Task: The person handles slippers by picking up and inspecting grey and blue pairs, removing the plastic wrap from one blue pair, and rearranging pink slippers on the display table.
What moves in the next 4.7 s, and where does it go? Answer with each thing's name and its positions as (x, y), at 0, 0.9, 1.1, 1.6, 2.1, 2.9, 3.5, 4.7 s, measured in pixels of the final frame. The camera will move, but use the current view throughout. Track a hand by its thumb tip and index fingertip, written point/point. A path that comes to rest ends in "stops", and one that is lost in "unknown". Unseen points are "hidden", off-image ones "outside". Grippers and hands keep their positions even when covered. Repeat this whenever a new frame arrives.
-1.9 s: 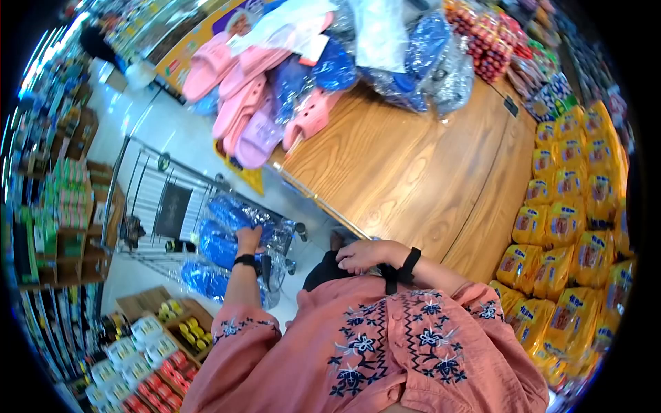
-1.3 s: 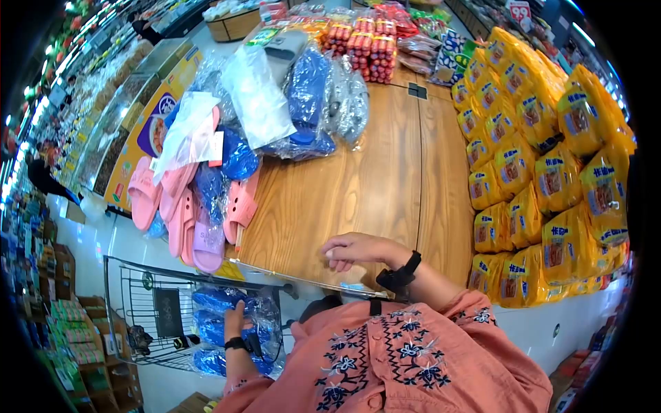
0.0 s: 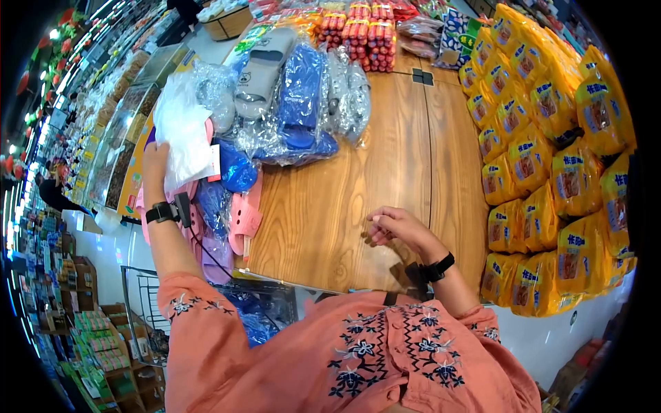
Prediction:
grey bear-print slippers: (262, 74) (269, 59) (267, 60) (276, 52) (383, 121) (395, 190) (396, 187) (444, 175)
wrapped blue SPORT slippers: (301, 95) (301, 95) (301, 95) (301, 95) (301, 95) (301, 95) (301, 95) (335, 103)
left hand: (165, 142)/(158, 139) (276, 84)/(242, 65) (273, 87)/(243, 65) (278, 76)/(241, 58) (368, 152)/(354, 109) (230, 141)/(227, 141) (260, 107)/(242, 100) (326, 112)/(310, 112)
right hand: (375, 216)/(370, 221) (382, 210)/(376, 215) (378, 210)/(371, 216) (379, 212)/(372, 215) (390, 159)/(376, 161) (403, 194)/(397, 198) (403, 193)/(397, 200) (456, 183)/(453, 185)

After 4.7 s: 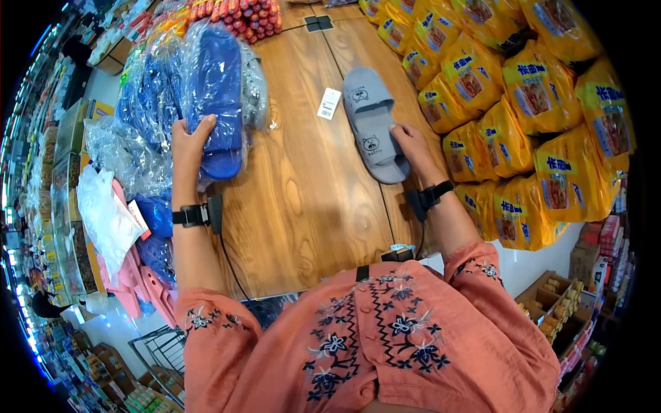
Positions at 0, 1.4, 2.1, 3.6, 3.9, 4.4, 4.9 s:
grey bear-print slippers: (374, 124) (396, 132) stops
wrapped blue SPORT slippers: (218, 101) (320, 143) (320, 143) (318, 143) (319, 144) (316, 149) (324, 157)
wrapped large blue slippers: (167, 88) (192, 83) (194, 85) (214, 104) (218, 101) (223, 104) (228, 120)
left hand: (210, 117)/(197, 123) (230, 116)/(195, 99) (221, 117)/(198, 100) (241, 112)/(199, 105) (246, 114)/(203, 110) (256, 127)/(209, 117) (265, 148)/(217, 132)
right hand: (391, 127)/(389, 129) (344, 163)/(345, 157) (341, 160)/(344, 158) (323, 152)/(334, 163) (325, 151)/(331, 163) (327, 145)/(328, 161) (332, 151)/(325, 154)

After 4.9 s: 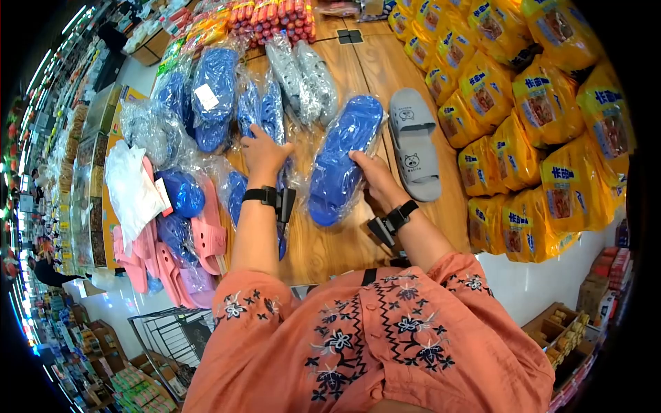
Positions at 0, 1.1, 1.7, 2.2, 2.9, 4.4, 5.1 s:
wrapped blue SPORT slippers: (345, 159) (378, 191) (322, 223) (254, 328) (253, 323) (239, 318) (239, 318)
wrapped large blue slippers: (260, 116) (331, 243) (280, 354) (249, 391) (247, 380) (253, 382) (253, 382)
wrapped small blue slippers: (248, 206) (248, 206) (248, 206) (248, 206) (248, 206) (256, 217) (243, 217)
left hand: (291, 145)/(248, 126) (314, 263)/(317, 248) (290, 368)/(278, 349) (265, 391)/(258, 398) (266, 373)/(249, 386) (253, 252)/(251, 239) (251, 153)/(229, 143)
right hand: (353, 153)/(346, 156) (409, 189)/(389, 191) (337, 245)/(326, 249) (233, 354)/(240, 346) (257, 344)/(252, 319) (344, 239)/(346, 244) (352, 195)/(349, 198)

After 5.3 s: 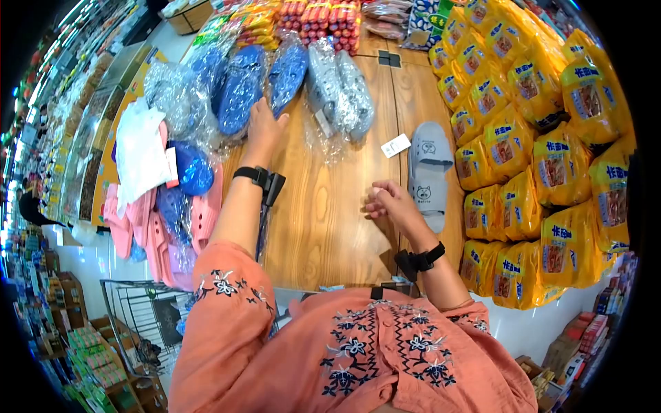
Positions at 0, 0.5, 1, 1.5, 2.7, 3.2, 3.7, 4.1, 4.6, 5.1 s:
wrapped blue clogs: (287, 75) (289, 69) (304, 85) (328, 145) (302, 204) (210, 336) (204, 405) (217, 385) (213, 382) (212, 379)
wrapped grey clogs: (340, 91) (340, 91) (347, 100) (374, 164) (358, 196) (248, 313) (204, 378) (207, 358) stops
left hand: (286, 114)/(262, 97) (293, 100)/(281, 90) (314, 121)/(302, 114) (344, 190)/(321, 163) (337, 268)/(294, 248) (268, 362)/(231, 361) (232, 408)/(217, 407) (235, 384)/(221, 389) (231, 385)/(214, 392) (227, 383)/(214, 388)
right hand: (375, 190)/(371, 186) (371, 120)/(389, 115) (355, 123)/(360, 115) (384, 204)/(390, 194) (381, 253)/(377, 222) (298, 340)/(276, 310) (228, 375)/(209, 354) (229, 351)/(221, 335) (226, 342)/(221, 327) (225, 340)/(229, 330)

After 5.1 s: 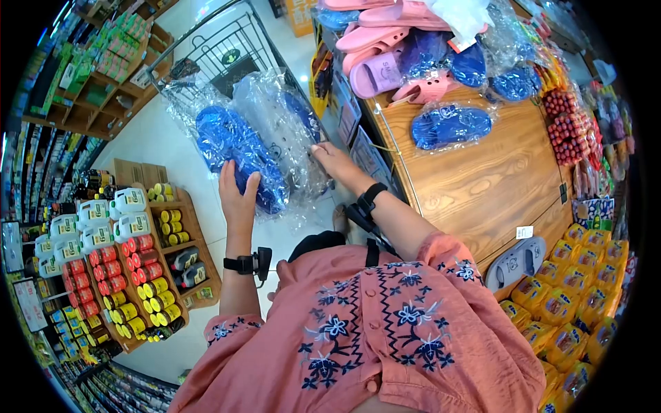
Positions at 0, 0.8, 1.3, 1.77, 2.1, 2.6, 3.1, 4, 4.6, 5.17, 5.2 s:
wrapped blue clogs: (239, 155) (231, 157) (226, 148) (222, 140) (222, 140) (222, 140) (222, 140) (222, 140) (222, 140) hidden hidden
wrapped grey clogs: (277, 134) (280, 137) (273, 134) (306, 142) (306, 142) (306, 142) (306, 142) (306, 142) (306, 142) hidden hidden
left hand: (256, 175)/(232, 162) (259, 173)/(221, 160) (253, 162)/(224, 149) (263, 151)/(238, 136) (406, 161)/(392, 140) (437, 79)/(426, 50) (423, 53)/(409, 43) (410, 49)/(404, 50) (461, 20)/(444, 0) (451, 9)/outside (448, 7)/outside
right hand: (312, 148)/(316, 148) (298, 182)/(313, 170) (301, 174)/(310, 170) (398, 186)/(386, 184) (452, 225)/(439, 221) (490, 239)/(480, 233) (492, 214)/(481, 210) (491, 210)/(480, 208) (491, 210)/(481, 208) (497, 216)/(488, 213) (497, 216)/(488, 214)

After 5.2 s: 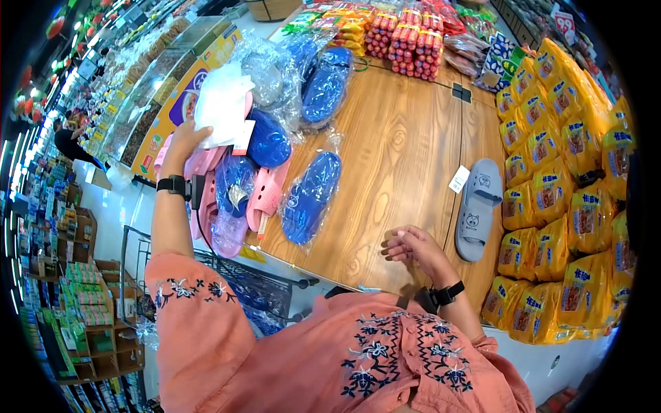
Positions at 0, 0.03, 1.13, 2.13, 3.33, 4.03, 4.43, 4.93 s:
white plastic bag: (223, 105) (222, 106) (202, 66) outside (308, 29) stops
wrapped blue slippers: hidden hidden hidden (313, 80) (331, 88) (347, 96) (373, 108) (393, 132)
wrapped blue slippers: (326, 85) (326, 85) (326, 85) (326, 85) (362, 90) (374, 95) (398, 91) (398, 91)
left hand: (210, 129)/(198, 125) (208, 129)/(200, 126) (180, 79)/(179, 77) outside (371, 94)/(352, 77) (347, 97)/(338, 102) (378, 115)/(367, 118) (395, 156)/(378, 155)
right hand: (401, 231)/(394, 235) (401, 231)/(394, 235) (397, 229)/(390, 233) (418, 221)/(411, 224) (486, 218)/(492, 213) (475, 222)/(490, 217) stops

